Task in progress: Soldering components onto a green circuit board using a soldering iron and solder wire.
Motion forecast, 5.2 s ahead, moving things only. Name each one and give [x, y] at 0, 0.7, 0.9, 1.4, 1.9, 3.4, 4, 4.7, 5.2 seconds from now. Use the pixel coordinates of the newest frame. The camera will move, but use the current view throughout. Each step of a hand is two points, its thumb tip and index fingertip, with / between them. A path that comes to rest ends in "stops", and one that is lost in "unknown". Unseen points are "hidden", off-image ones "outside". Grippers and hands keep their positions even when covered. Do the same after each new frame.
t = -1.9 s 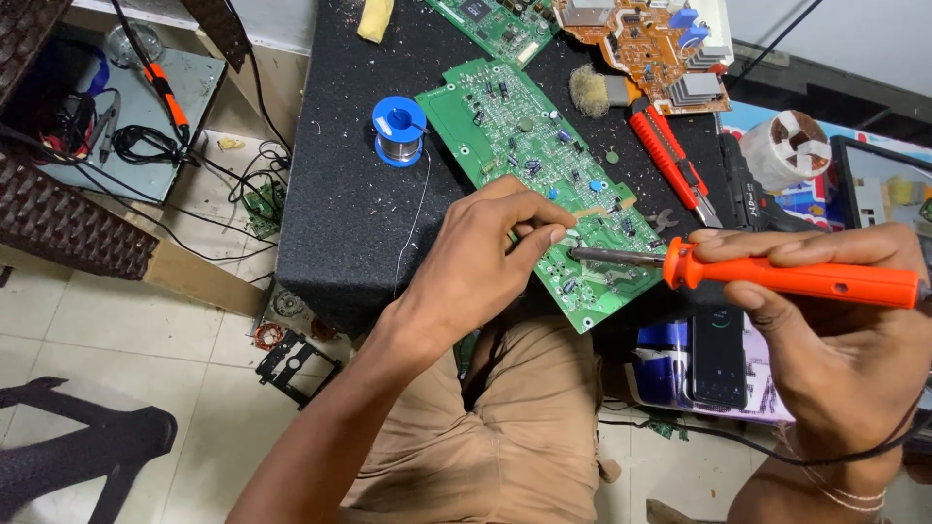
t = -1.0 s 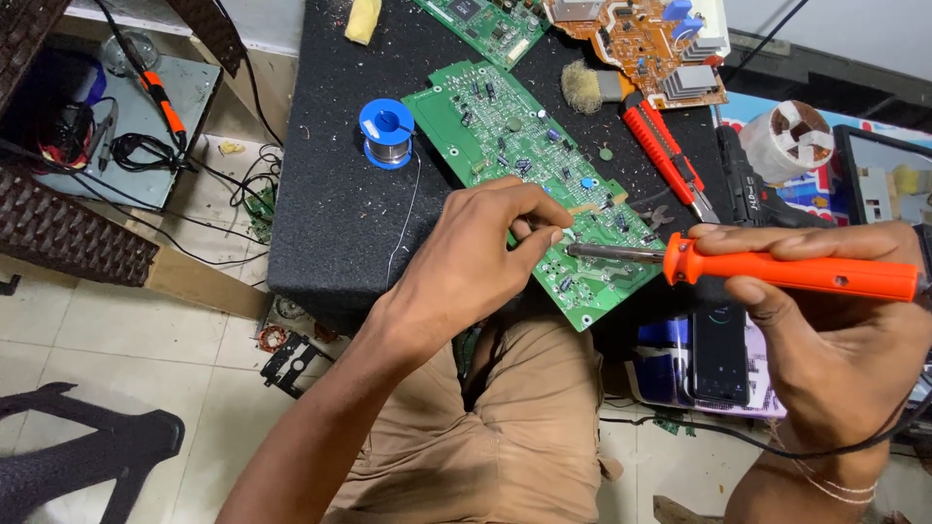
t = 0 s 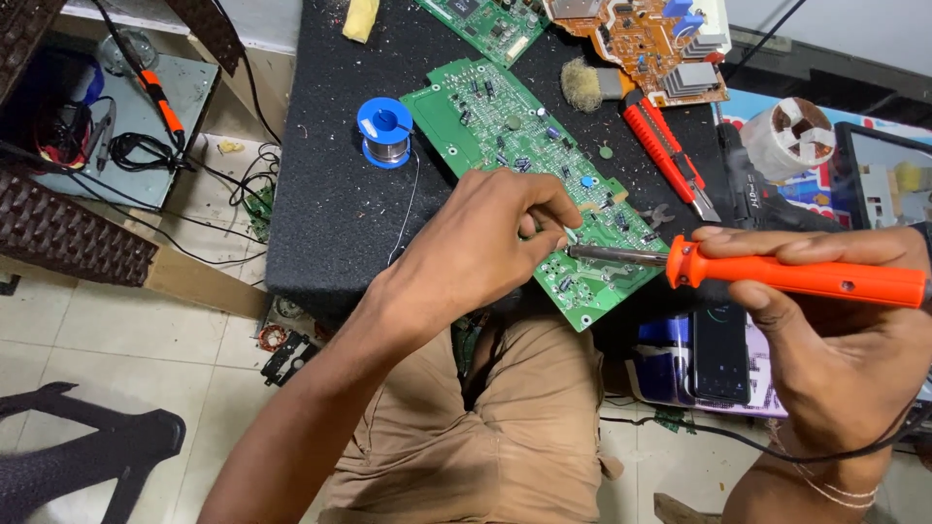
orange-handled soldering iron with thick metal shaft: [746, 271] [813, 264] [820, 271] [832, 289] [839, 299] [874, 369] [850, 395] [844, 393] [825, 360]
left hand: [554, 237]/[570, 224] [556, 238]/[584, 187] [562, 241]/[589, 180] [577, 242]/[598, 206] [571, 214]/[585, 187] [572, 203]/[570, 185] [598, 160]/[587, 149] [650, 150]/[641, 154] [509, 275]/[511, 261]
right hand: [742, 280]/[817, 259] [822, 278]/[885, 259] [833, 287]/[896, 267] [843, 304]/[917, 287] [853, 315]/[926, 300] [900, 404]/[918, 381] [881, 430]/[892, 408] [876, 430]/[893, 407] [860, 390]/[902, 366]

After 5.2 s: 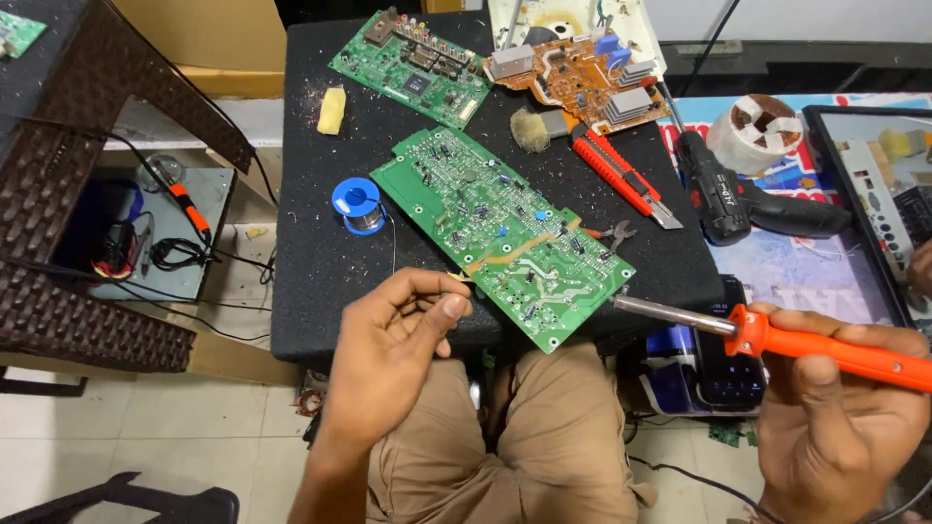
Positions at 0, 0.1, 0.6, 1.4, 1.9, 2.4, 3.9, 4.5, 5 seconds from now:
orange-handled soldering iron with thick metal shaft: [783, 341] [776, 336] [768, 326] [765, 331] [766, 338] [764, 341] stops
small green disc component: hidden hidden hidden [462, 333] [448, 336] [410, 331] [424, 316] [400, 290] [401, 295]
left hand: [461, 309]/[465, 295] [451, 307]/[454, 294] [444, 322]/[460, 302] [467, 347]/[475, 322] [452, 344]/[460, 320] [428, 330]/[441, 314] [438, 325]/[433, 300] [404, 299]/[401, 283] [415, 297]/[420, 286]
right hand: [817, 365]/[857, 335] [807, 357]/[851, 328] [807, 349]/[835, 316] [801, 355]/[833, 323] [798, 363]/[828, 332] [801, 367]/[829, 332] [794, 363]/[823, 336] [789, 359]/[819, 330] [796, 361]/[816, 331]

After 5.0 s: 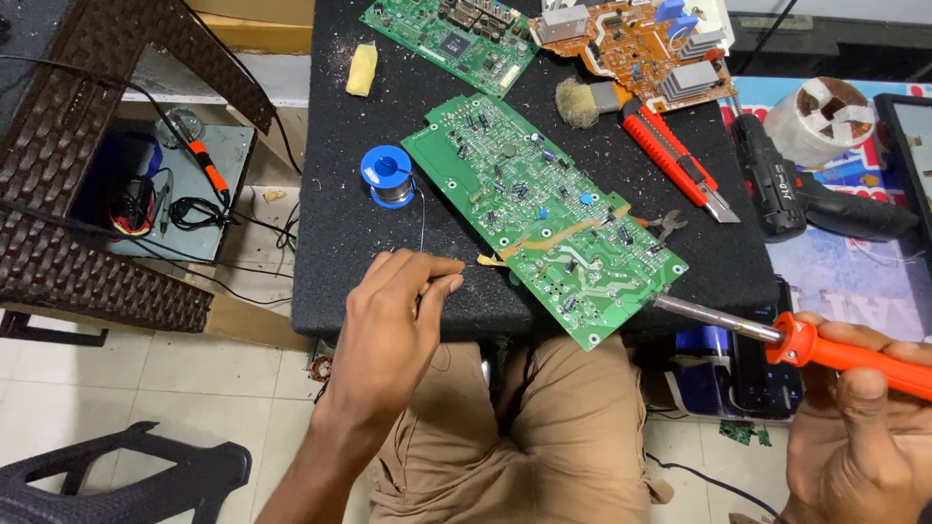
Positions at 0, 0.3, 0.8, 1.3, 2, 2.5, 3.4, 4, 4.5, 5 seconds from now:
orange-handled soldering iron with thick metal shaft: [826, 351] [826, 350] [832, 351] [840, 359] [846, 359] [844, 349] [853, 359] [851, 344] [823, 331] [810, 329]
small green disc component: [434, 278] hidden hidden hidden hidden hidden hidden [492, 276] [535, 254] [529, 252]
left hand: [451, 283]/[457, 270] [450, 281]/[460, 269] [424, 304]/[450, 274] [440, 276]/[447, 263] [444, 270]/[446, 265] [437, 281]/[442, 269] [448, 283]/[460, 283] [497, 295]/[497, 264] [536, 268]/[540, 246] [530, 265]/[532, 244]
right hand: [872, 377]/[899, 345] [873, 378]/[894, 345] [888, 381]/[901, 347] [899, 388]/[882, 348] [901, 386]/[863, 343] [892, 377]/[858, 334] [895, 390]/[867, 344] [895, 370]/outside [846, 351]/[902, 319] [833, 351]/[886, 317]

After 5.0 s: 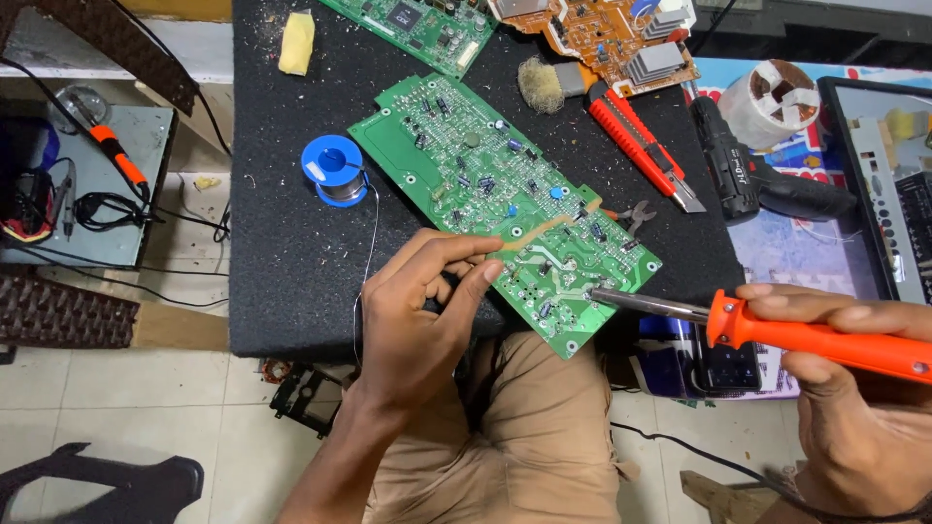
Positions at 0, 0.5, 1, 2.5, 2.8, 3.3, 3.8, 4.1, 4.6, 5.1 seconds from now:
orange-handled soldering iron with thick metal shaft: [776, 330] [781, 331] [785, 333] [756, 270] [749, 280] [770, 282] [772, 286] [780, 295] [772, 291] [778, 284]
right hand: [798, 352]/[850, 318] [809, 347]/[852, 314] [820, 350]/[851, 308] [792, 270]/[809, 221] [787, 286]/[795, 231] [819, 292]/[816, 241] [812, 299]/[818, 253] [822, 308]/[827, 267] [804, 302]/[817, 256] [821, 304]/[827, 255]

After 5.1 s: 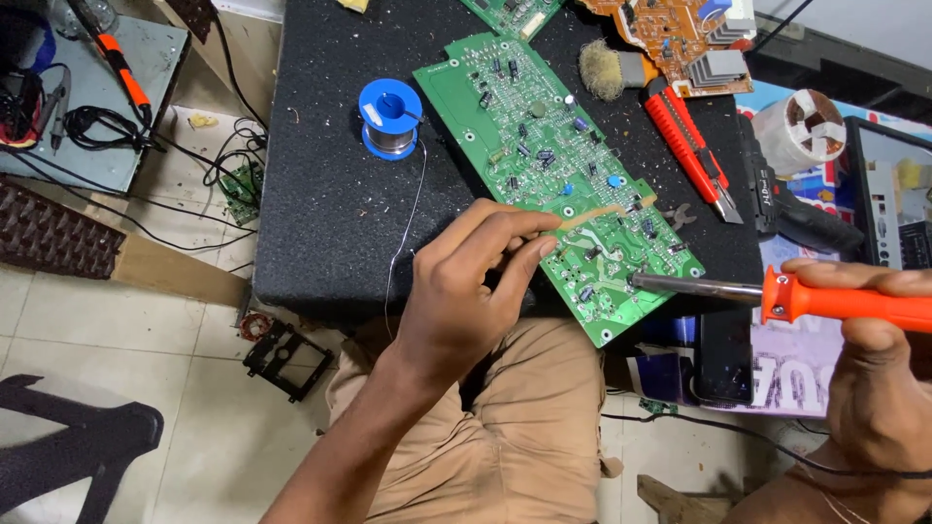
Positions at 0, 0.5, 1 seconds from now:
orange-handled soldering iron with thick metal shaft: [832, 301] [830, 316] [854, 315]
right hand: [878, 326]/[887, 279] [876, 336]/[887, 298] [904, 328]/[877, 293]

